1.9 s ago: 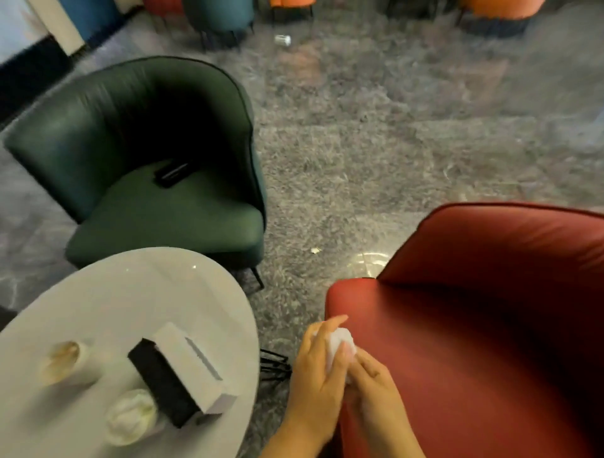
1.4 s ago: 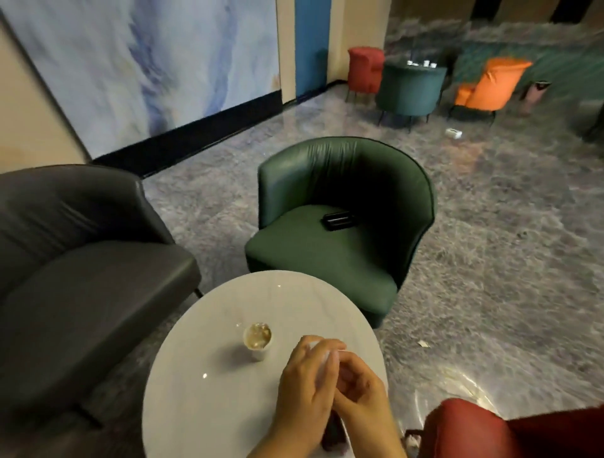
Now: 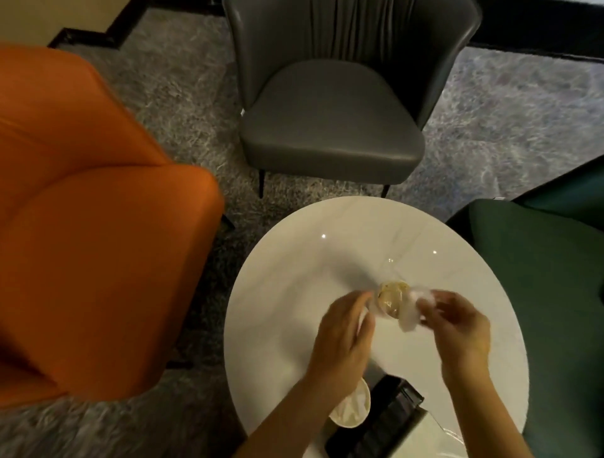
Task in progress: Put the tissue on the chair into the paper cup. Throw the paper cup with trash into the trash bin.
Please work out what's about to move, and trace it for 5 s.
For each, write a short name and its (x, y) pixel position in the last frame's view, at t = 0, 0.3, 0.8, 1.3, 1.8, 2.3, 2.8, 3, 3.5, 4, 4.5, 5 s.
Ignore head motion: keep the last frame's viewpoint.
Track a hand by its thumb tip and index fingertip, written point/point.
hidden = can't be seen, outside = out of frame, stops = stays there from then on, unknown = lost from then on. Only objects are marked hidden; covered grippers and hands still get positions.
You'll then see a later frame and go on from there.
crumpled white tissue: (413, 308) (396, 295) (393, 295) (392, 296) (436, 335) (552, 427) outside outside outside outside outside hidden
stack of white paper cups: (391, 300) (391, 300) (391, 302) (394, 304) (432, 337) (537, 430) outside outside outside outside outside outside
stack of white paper cups stuffed with yellowish paper: (350, 403) (350, 403) (350, 403) (347, 400) (339, 313) (517, 340) outside outside outside (524, 319) outside outside
left hand: (370, 311)/(375, 290) (341, 324)/(348, 306) (344, 358)/(346, 333) (354, 426)/(360, 373) (350, 343)/(340, 286) (525, 391)/(531, 295) outside outside outside (519, 366)/(550, 277) outside outside
right hand: (418, 302)/(420, 297) (399, 302)/(397, 294) (378, 311)/(386, 306) (383, 314)/(387, 312) (408, 355)/(436, 316) (482, 423)/(587, 395) (527, 453)/outside (519, 447)/outside (529, 454)/outside outside outside unknown

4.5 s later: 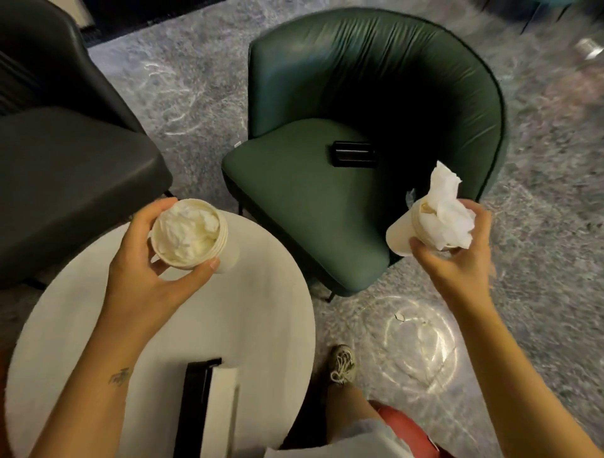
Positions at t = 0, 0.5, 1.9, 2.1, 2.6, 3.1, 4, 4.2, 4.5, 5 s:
crumpled white tissue: (444, 212) outside outside outside outside outside outside outside outside outside
stack of white paper cups: (415, 231) (579, 106) outside outside outside outside outside outside outside outside
stack of white paper cups stuffed with yellowish paper: (194, 236) (508, 55) outside outside outside outside outside outside outside outside
left hand: (215, 270)/(180, 202) (478, 103)/(461, 33) outside outside outside outside outside outside outside outside
right hand: (412, 240)/(453, 199) (572, 115)/outside outside outside outside outside outside outside outside outside

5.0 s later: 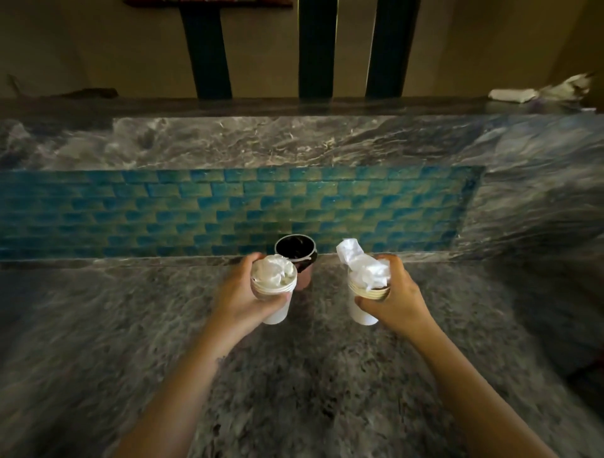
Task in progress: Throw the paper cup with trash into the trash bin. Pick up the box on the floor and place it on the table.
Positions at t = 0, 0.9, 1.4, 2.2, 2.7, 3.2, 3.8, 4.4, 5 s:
crumpled white tissue: (364, 266) (302, 196) (297, 231) (284, 173) hidden hidden hidden hidden hidden
stack of white paper cups: (366, 301) (305, 198) (296, 231) hidden hidden hidden hidden hidden hidden
stack of white paper cups stuffed with yellowish paper: (274, 287) (286, 196) (287, 234) (278, 175) hidden hidden hidden hidden hidden
left hand: (290, 294)/(270, 257) (291, 195)/(283, 191) (293, 230)/(281, 227) (246, 161)/(239, 160) (188, 159)/(170, 156) outside unknown
right hand: (354, 298)/(372, 264) (301, 202)/(305, 190) (295, 235)/(301, 223) (250, 162)/(250, 159) (182, 160)/(164, 160) outside unknown

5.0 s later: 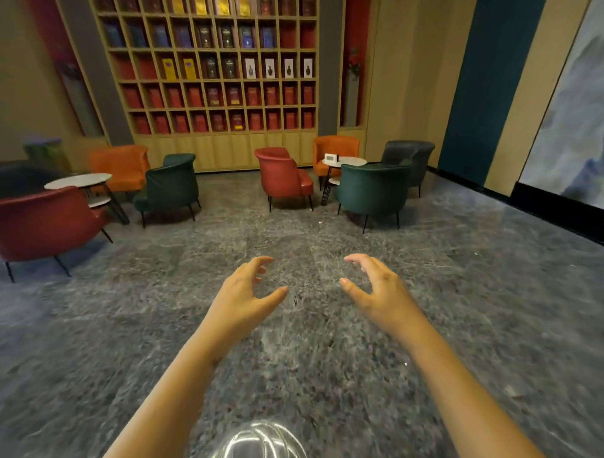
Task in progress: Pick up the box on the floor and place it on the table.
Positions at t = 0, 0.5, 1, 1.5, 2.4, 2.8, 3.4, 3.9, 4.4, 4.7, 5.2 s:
long white box with black plastic insert: (330, 158) (330, 158) (330, 158) (330, 158) (330, 158) (330, 158) (331, 157) (332, 154) (347, 145) (356, 148) (365, 172)
left hand: (288, 284)/(276, 254) (292, 166)/(288, 157) (305, 144)/(302, 138) (312, 132)/(310, 128) (323, 131)/(323, 127) (328, 136)/(328, 134) (332, 159)/(334, 154) (332, 154)/(332, 152) (347, 146)/(349, 144) (356, 149)/(359, 146) (365, 172)/(367, 170)
right hand: (339, 276)/(342, 256) (314, 168)/(317, 162) (320, 141)/(322, 138) (322, 131)/(324, 130) (331, 131)/(333, 130) (333, 138)/(336, 136) (332, 159)/(337, 155) (334, 152)/(339, 147) (352, 148)/(359, 144) (361, 154)/(369, 150) (374, 180)/(383, 180)

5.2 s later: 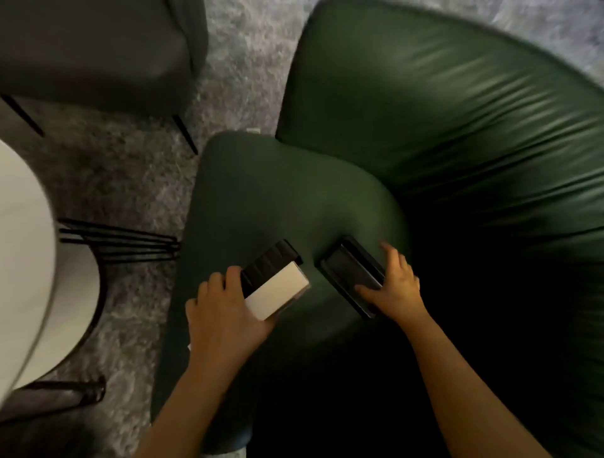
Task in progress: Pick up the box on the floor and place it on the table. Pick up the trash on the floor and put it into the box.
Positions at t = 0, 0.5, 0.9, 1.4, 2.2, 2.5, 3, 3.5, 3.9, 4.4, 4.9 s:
long white box with black plastic insert: (252, 299) (295, 298) (276, 295) outside hidden outside outside outside outside outside outside
black plastic tray: (355, 275) (353, 278) (348, 281) (191, 384) hidden outside outside outside outside outside outside
left hand: (278, 311)/(240, 270) (316, 306)/(282, 277) (300, 302)/(262, 277) outside unknown
right hand: (355, 286)/(380, 243) (347, 285)/(370, 257) (348, 277)/(356, 258) (212, 352)/(203, 342) unknown

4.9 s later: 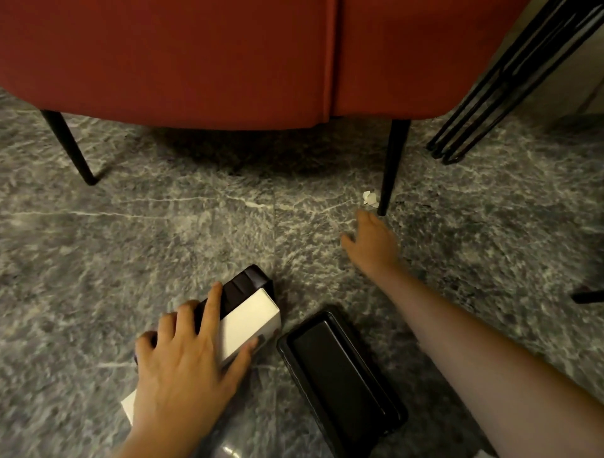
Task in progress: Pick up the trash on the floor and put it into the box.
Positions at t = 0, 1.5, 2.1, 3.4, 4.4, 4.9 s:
small crumpled paper scrap: (370, 198) hidden (354, 277) (353, 409) hidden hidden
flat white paper scrap: (483, 454) (483, 454) (483, 454) outside (424, 414) (373, 410)
left hand: (249, 338)/(207, 296) (261, 312)/(222, 274) (273, 322)/(230, 255) outside/(467, 407) (406, 412)/(409, 403) (358, 384)/(359, 350)
right hand: (343, 230)/(355, 213) (348, 221)/(333, 206) (349, 276)/(339, 264) outside/(481, 450) (440, 437)/(441, 417) (411, 437)/(423, 390)

